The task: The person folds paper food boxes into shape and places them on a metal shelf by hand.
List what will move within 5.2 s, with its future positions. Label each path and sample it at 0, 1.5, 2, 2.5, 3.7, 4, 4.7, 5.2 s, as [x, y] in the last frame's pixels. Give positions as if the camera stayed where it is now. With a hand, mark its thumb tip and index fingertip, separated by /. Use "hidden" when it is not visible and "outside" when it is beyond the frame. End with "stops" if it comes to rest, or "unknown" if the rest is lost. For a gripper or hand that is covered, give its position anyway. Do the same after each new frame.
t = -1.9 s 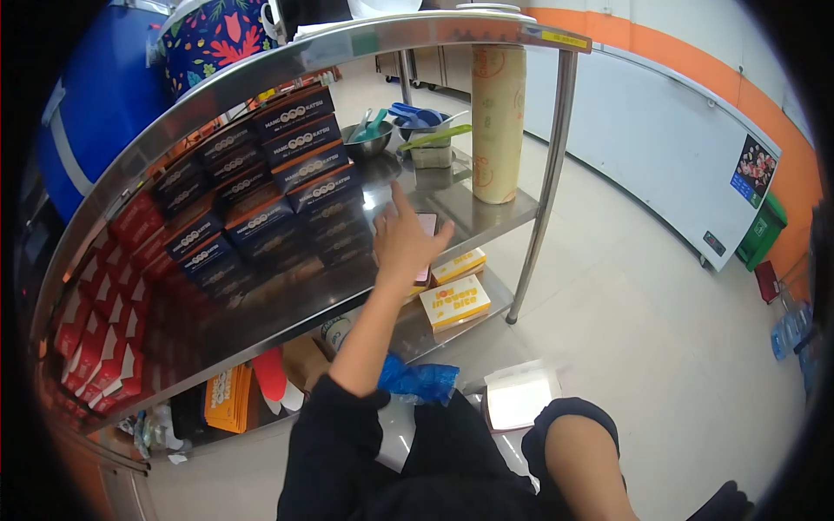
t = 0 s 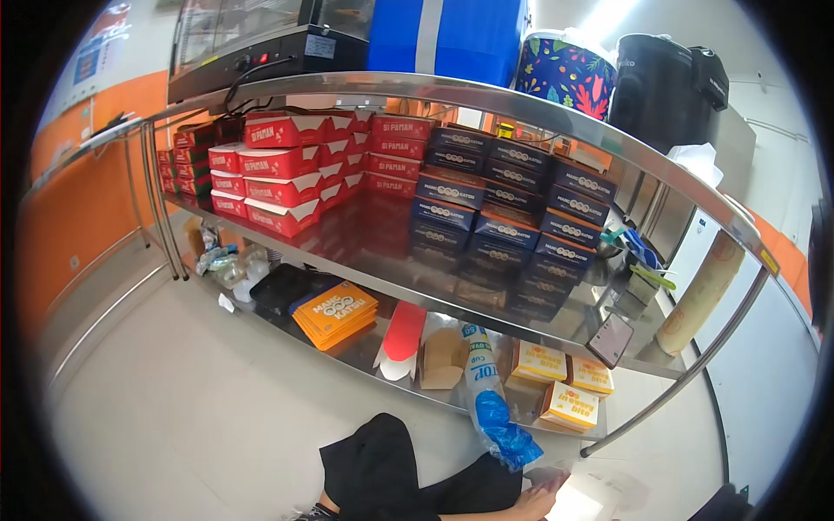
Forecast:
red and white Si Paman paper box: [580, 500] [494, 477] [488, 481] [478, 500] [482, 478] [477, 498] [450, 470] [418, 445]
left hand: [551, 494]/[554, 480] [414, 446]/[434, 430] [430, 444]/[432, 438] [428, 450]/[419, 447] [396, 472]/[403, 480] [420, 493]/[423, 480] [383, 449]/[365, 435] [348, 423]/[345, 421]
right hand: outside [499, 461]/[489, 458] [507, 451]/[504, 438] [488, 464]/[489, 464] [477, 477]/[478, 458] [446, 503]/[441, 493] [480, 459]/[489, 437] [454, 443]/[454, 433]

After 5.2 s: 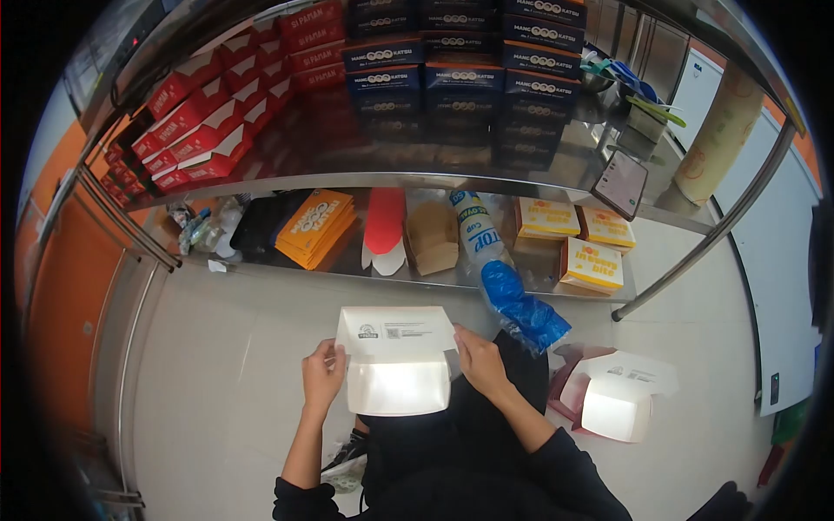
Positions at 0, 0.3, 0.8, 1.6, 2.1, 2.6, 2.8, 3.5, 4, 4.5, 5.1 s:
red and white Si Paman paper box: [397, 365] [394, 385] [399, 393] [404, 410] [409, 411] [404, 409] [409, 407] [458, 340] [479, 366] [469, 386] [456, 342]
left hand: [340, 346]/[338, 343] [342, 393]/[345, 391] [356, 400]/[351, 382] [356, 405]/[351, 396] [362, 394]/[361, 392] [359, 390]/[351, 376] [365, 392]/[362, 374] [384, 343]/[378, 322] [464, 419]/[428, 337] [469, 432]/[422, 356] [430, 344]/[424, 324]
right hand: [459, 340]/[457, 327] [452, 382]/[451, 372] [446, 395]/[446, 364] [439, 394]/[440, 380] [441, 384]/[440, 381] [445, 418]/[445, 383] [452, 417]/[442, 390] [502, 382]/[491, 371] [532, 395]/[527, 331] [523, 395]/[513, 344] [485, 381]/[529, 313]

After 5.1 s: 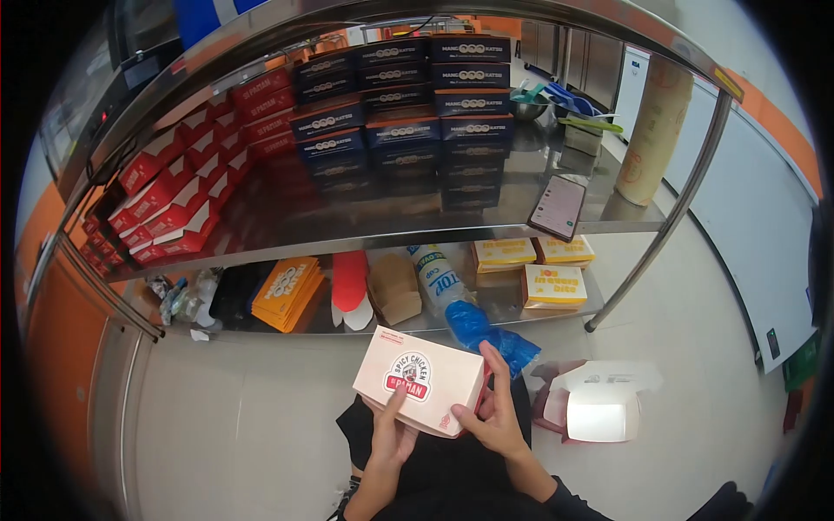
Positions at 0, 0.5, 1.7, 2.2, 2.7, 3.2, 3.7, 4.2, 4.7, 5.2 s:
red and white Si Paman paper box: [420, 382] [436, 397] [432, 404] [429, 415] [433, 441] [441, 436] [344, 204] [355, 195] stops
red and white Si Paman paper box: [601, 405] [601, 405] [601, 405] [601, 405] [601, 405] [601, 405] [601, 405] [581, 405] [571, 395] [476, 421]
left hand: [398, 387]/[392, 370] [396, 389]/[412, 378] [400, 399]/[416, 388] [432, 453]/[389, 380] [423, 459]/[406, 406] [448, 462]/[408, 416] [340, 253]/[323, 201] [386, 275]/[364, 250] [517, 394]/[511, 387] [427, 368]/[432, 364]
right hand: [449, 412]/[479, 346] [452, 434]/[477, 354] [458, 413]/[447, 382] [475, 415]/[459, 373] [450, 458]/[454, 422] [485, 436]/[468, 414] [576, 365]/[588, 349] [617, 424]/[635, 416] [497, 435]/[507, 407] [568, 377]/[543, 368]

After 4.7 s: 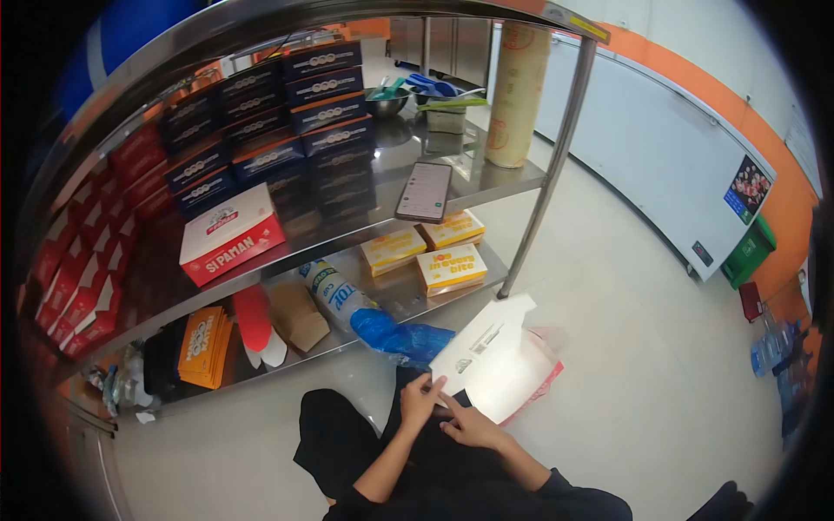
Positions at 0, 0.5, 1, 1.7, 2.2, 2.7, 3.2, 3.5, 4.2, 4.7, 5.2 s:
red and white Si Paman paper box: [499, 365] [409, 419] [380, 436] [387, 431] [388, 436] [385, 446] [395, 436] [410, 446] [383, 450] [397, 456] [406, 464]
left hand: [443, 380]/[436, 375] [341, 382]/[346, 376] [320, 403]/[319, 396] [347, 406]/[342, 395] [323, 394]/[320, 376] [326, 401]/[321, 408] [349, 408]/[351, 404] [362, 421]/[363, 418] [358, 477]/[345, 450] [360, 454]/[344, 439] [376, 460]/[370, 459]
right hand: [439, 425]/[439, 395] [484, 349]/[458, 348] [429, 393]/[401, 380] [409, 369]/[396, 363] [406, 361]/[397, 350] [402, 369]/[412, 368] [402, 388]/[398, 383] [380, 416]/[386, 407] [410, 395]/[403, 387] [396, 445]/[375, 430] [406, 448]/[402, 441]

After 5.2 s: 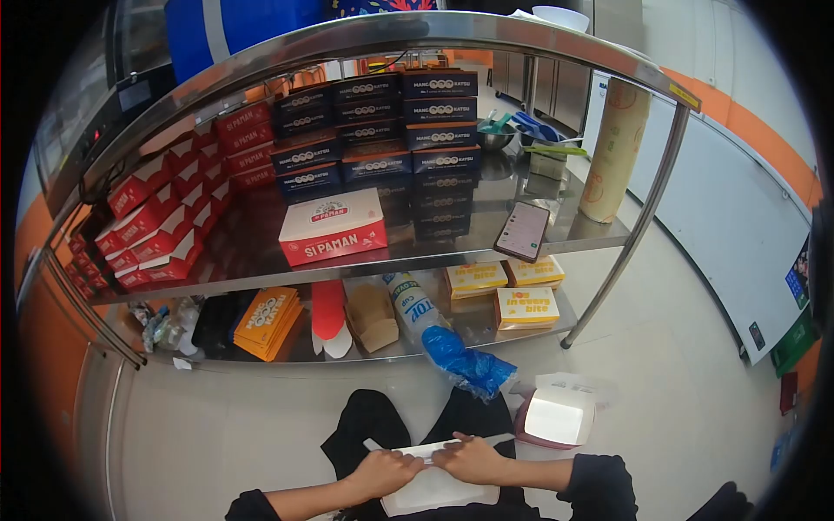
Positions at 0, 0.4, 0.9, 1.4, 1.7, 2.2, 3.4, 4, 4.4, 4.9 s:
red and white Si Paman paper box: [438, 477] [434, 474] [405, 452] [357, 453] [363, 456] [364, 463] [378, 466] stops
left hand: [412, 466]/[407, 464] [381, 469]/[384, 464] [342, 439]/[346, 443] [313, 463]/[309, 463] [322, 468]/[324, 466] [309, 460]/[320, 463] [327, 460]/[330, 468] [328, 459]/[329, 468] [334, 468]/[332, 470] [344, 473]/[333, 459]
right hand: [443, 463]/[441, 455] [472, 447]/[468, 436] [451, 414]/[447, 401] [411, 434]/[394, 420] [403, 443]/[395, 421] [407, 425]/[398, 426] [412, 439]/[407, 434] [410, 439]/[408, 439] [412, 448]/[407, 438] [405, 444]/[400, 429]

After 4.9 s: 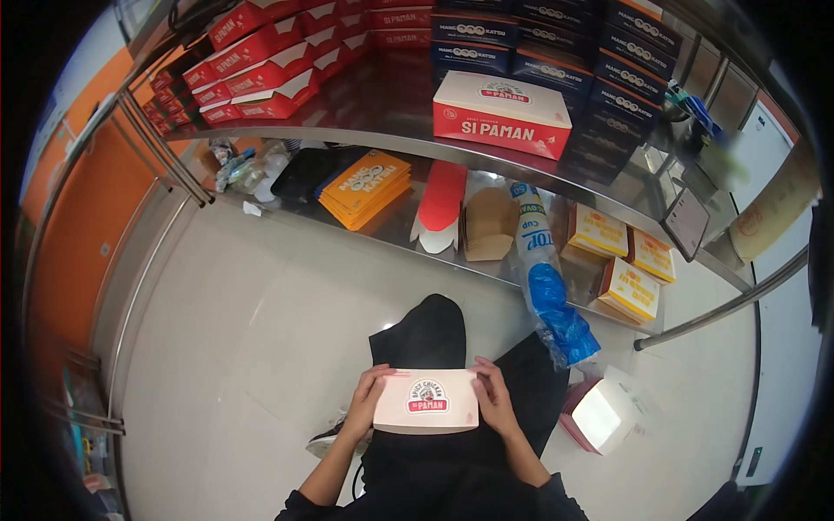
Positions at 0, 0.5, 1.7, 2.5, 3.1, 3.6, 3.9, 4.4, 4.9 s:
red and white Si Paman paper box: [502, 115] [502, 115] [502, 115] [502, 115] [502, 115] [502, 115] [498, 130] [389, 97] [375, 68]
red and white Si Paman paper box: [426, 400] [451, 353] [460, 358] [475, 369] [496, 298] [511, 73] [508, 75] [389, 53] [373, 36]
left hand: [389, 387]/[384, 366] [410, 387]/[412, 364] [464, 386]/[439, 321] [494, 400]/[468, 347] [422, 355]/[392, 247] [462, 75]/[444, 67] [445, 72]/[441, 75] [375, 87]/[340, 69] [360, 63]/[328, 62]
right hand: [468, 382]/[472, 364] [503, 375]/[488, 363] [472, 417]/[494, 384] [449, 426]/[495, 364] [530, 375]/[582, 298] [563, 99]/[570, 74] [558, 123]/[592, 77] [436, 89]/[439, 41] [404, 58]/[400, 25]

